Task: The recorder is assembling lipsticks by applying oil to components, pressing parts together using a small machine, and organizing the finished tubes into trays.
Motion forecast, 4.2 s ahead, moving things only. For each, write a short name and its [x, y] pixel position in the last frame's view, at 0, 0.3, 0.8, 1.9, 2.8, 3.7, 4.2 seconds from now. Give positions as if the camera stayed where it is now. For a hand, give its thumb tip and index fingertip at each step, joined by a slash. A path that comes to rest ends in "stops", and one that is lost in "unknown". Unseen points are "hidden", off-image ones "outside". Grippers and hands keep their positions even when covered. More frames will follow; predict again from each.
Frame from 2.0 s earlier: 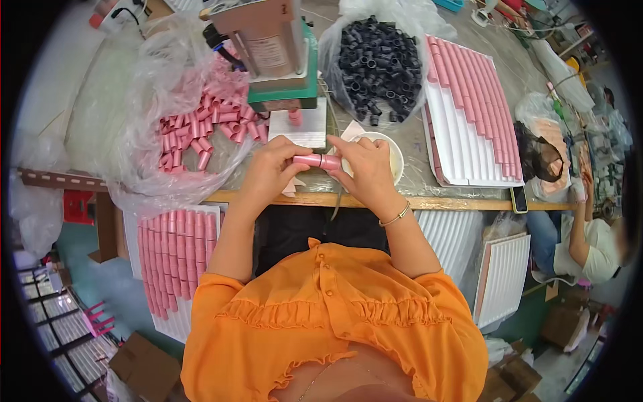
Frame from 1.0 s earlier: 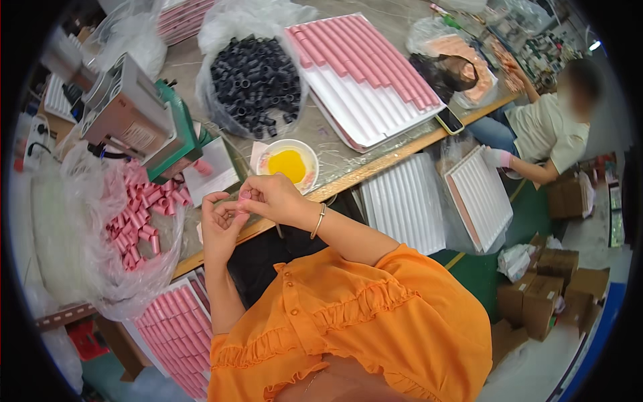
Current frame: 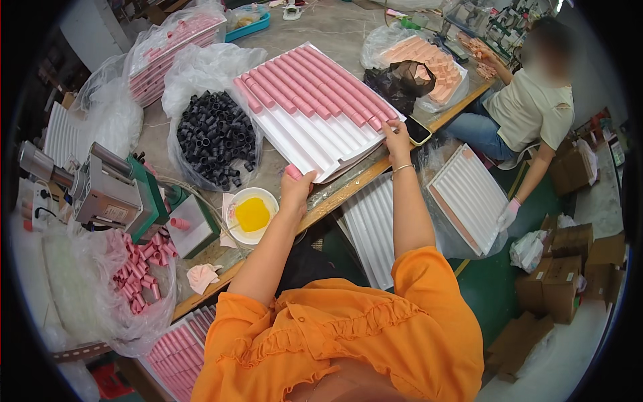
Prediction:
white ridged tray of pink tubes: [318, 109] [319, 115] [331, 122] [327, 130] stops
pink lipstick tube: [293, 173] [294, 185] [324, 192] [153, 276] [222, 253] [189, 252] [181, 255]
pink lipstick tube: hidden hidden hidden hidden [215, 231] [193, 235] [209, 220]
black plastic insert: hidden hidden hidden [252, 165] [226, 222] [205, 230] hidden
left hand: [315, 171]/[308, 167] [313, 183]/[307, 179] [339, 191]/[337, 190] [154, 276]/[150, 270] [205, 235]/[213, 230] [195, 236]/[185, 231] [185, 240]/[169, 233]
right hand: [382, 123]/[386, 126] [387, 133]/[394, 132] [416, 139]/[420, 134] [251, 172]/[253, 166] [234, 229]/[233, 221] [230, 202]/[237, 191] [215, 234]/[207, 221]

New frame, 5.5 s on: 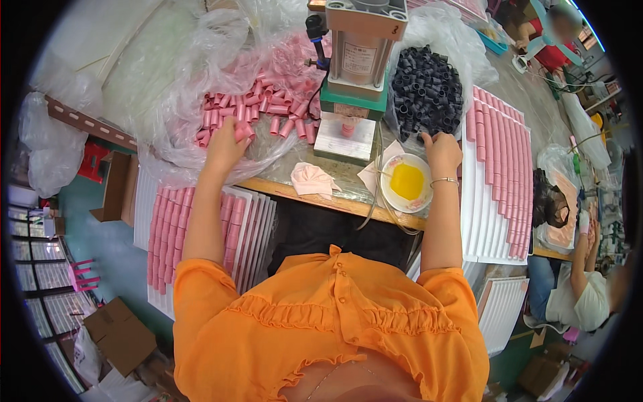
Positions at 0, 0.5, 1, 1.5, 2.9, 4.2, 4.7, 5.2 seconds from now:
pink lipstick tube: [239, 134] [287, 149] [356, 173] [351, 166] [307, 134] [195, 291] hidden hidden
pink lipstick tube: [245, 128] [298, 143] [369, 167] [362, 161] [318, 128] hidden hidden hidden
pink lipstick tube: hidden [314, 147] [383, 169] [372, 161] [329, 124] hidden hidden hidden
black plastic insert: [422, 137] [417, 152] [399, 170] [381, 159] hidden hidden hidden hidden
left hand: [249, 136]/[241, 123] [306, 157]/[307, 137] [375, 176]/[378, 164] [365, 168]/[366, 155] [329, 137]/[321, 124] [194, 287]/[178, 281] [174, 267]/[166, 261] [237, 130]/[231, 122]
right hand: [424, 137]/[435, 142] [420, 158]/[422, 158] [404, 180]/[410, 177] [476, 151]/[488, 159] [349, 139]/[363, 120] [407, 107]/[412, 101] [418, 109]/[424, 111] [425, 173]/[427, 169]

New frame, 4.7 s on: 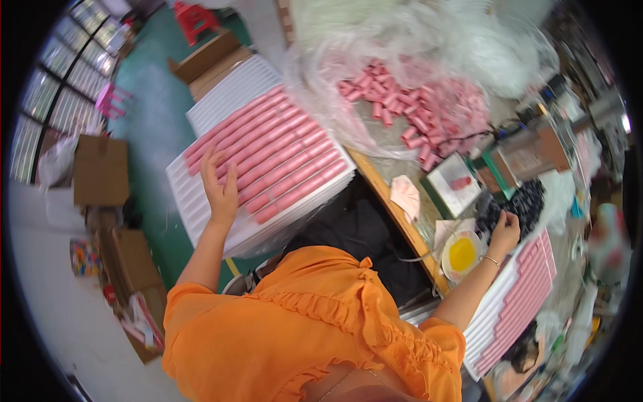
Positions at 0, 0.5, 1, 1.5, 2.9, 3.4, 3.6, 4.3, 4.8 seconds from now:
pink lipstick tube: hidden hidden [448, 203] [457, 231] [437, 157] [444, 227] [446, 219] [393, 131] [444, 193]
black plastic insert: hidden [478, 253] [471, 243] [464, 237] hidden hidden hidden hidden hidden
left hand: [235, 162]/[230, 151] [368, 106]/[368, 96] [442, 212]/[450, 202] [452, 238]/[462, 229] [432, 168]/[438, 156] [438, 236]/[449, 216] [442, 228]/[461, 208] [390, 132]/[393, 127] [457, 211]/[462, 203]
right hand: [504, 212]/[505, 216] [478, 260]/[481, 258] [468, 249]/[472, 249] [482, 259]/[493, 264] [445, 187]/[462, 184] [454, 232]/[458, 232] [453, 226]/[460, 227] [485, 226]/[484, 230] [486, 234]/[486, 237]

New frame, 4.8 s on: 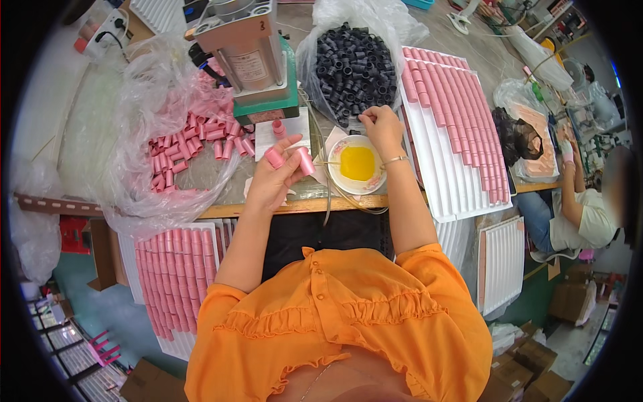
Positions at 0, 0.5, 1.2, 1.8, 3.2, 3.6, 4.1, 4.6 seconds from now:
pink lipstick tube: [273, 158] [289, 169] [273, 168] [268, 168] [293, 187] [201, 153] [212, 156] [256, 184]
pink lipstick tube: [304, 161] [314, 161] [292, 155] [294, 154] [308, 176] [202, 149] [214, 152] [268, 175]
black plastic insert: [362, 118] [350, 149] [306, 154] [313, 158] hidden hidden hidden hidden
pink lipstick barrel: hidden hidden [420, 90] [321, 161] hidden hidden hidden hidden
left hand: [296, 155]/[298, 141] [300, 156]/[309, 158] [283, 153]/[290, 152] [288, 155]/[283, 145] [310, 189]/[296, 165] [216, 151]/[202, 146] [223, 161]/[208, 152] [291, 183]/[276, 169]
right hand: [360, 121]/[364, 121] [353, 159]/[356, 154] [402, 96]/[416, 94] [318, 172]/[315, 139] [309, 178]/[313, 171] [358, 126]/[353, 127] [379, 136]/[369, 132] [396, 155]/[395, 154]

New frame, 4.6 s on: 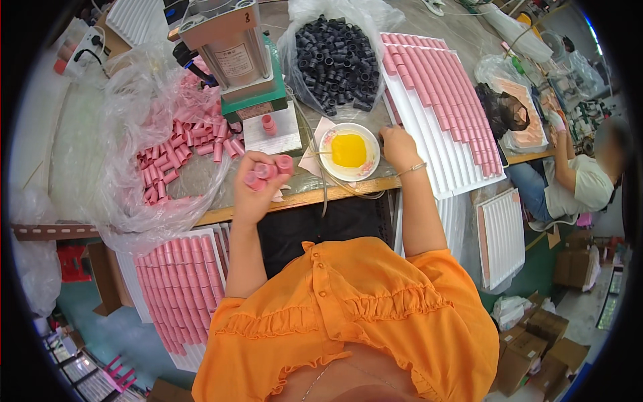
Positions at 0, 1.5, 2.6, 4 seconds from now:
pink lipstick tube: [252, 181] [299, 176] [294, 175] [283, 181]
pink lipstick tube: [263, 171] [309, 170] [300, 167] [286, 169]
pink lipstick tube: [284, 163] [321, 160] [304, 159] [295, 165]
black plastic insert: hidden [341, 144] [314, 160] hidden
left hand: [288, 176]/[271, 164] [317, 169]/[310, 162] [294, 168]/[298, 156] [292, 175]/[285, 163]
right hand: [386, 140]/[385, 140] [346, 152]/[349, 146] [328, 159]/[329, 151] [298, 158]/[305, 153]

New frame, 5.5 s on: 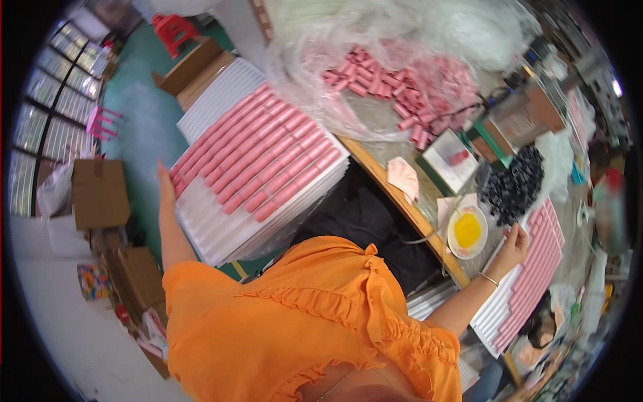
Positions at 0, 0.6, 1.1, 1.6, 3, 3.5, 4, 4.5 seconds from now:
pink lipstick tube: hidden hidden [437, 168] [462, 212] [456, 196] [433, 159] [450, 198] [368, 100]
black plastic insert: hidden [489, 239] [474, 233] [479, 233] hidden hidden hidden hidden
left hand: [166, 166]/[170, 162] [346, 92]/[354, 84] [429, 174]/[439, 164] [463, 204]/[466, 203] [449, 185]/[450, 166] [429, 164]/[435, 152] [448, 206]/[461, 186] [362, 99]/[367, 93]
right hand: [516, 226]/[515, 226] [490, 245]/[493, 244] [472, 237]/[476, 236] [478, 241]/[482, 241] [455, 209]/[466, 200] [453, 178]/[472, 174] [457, 201]/[459, 206] [490, 213]/[496, 212]

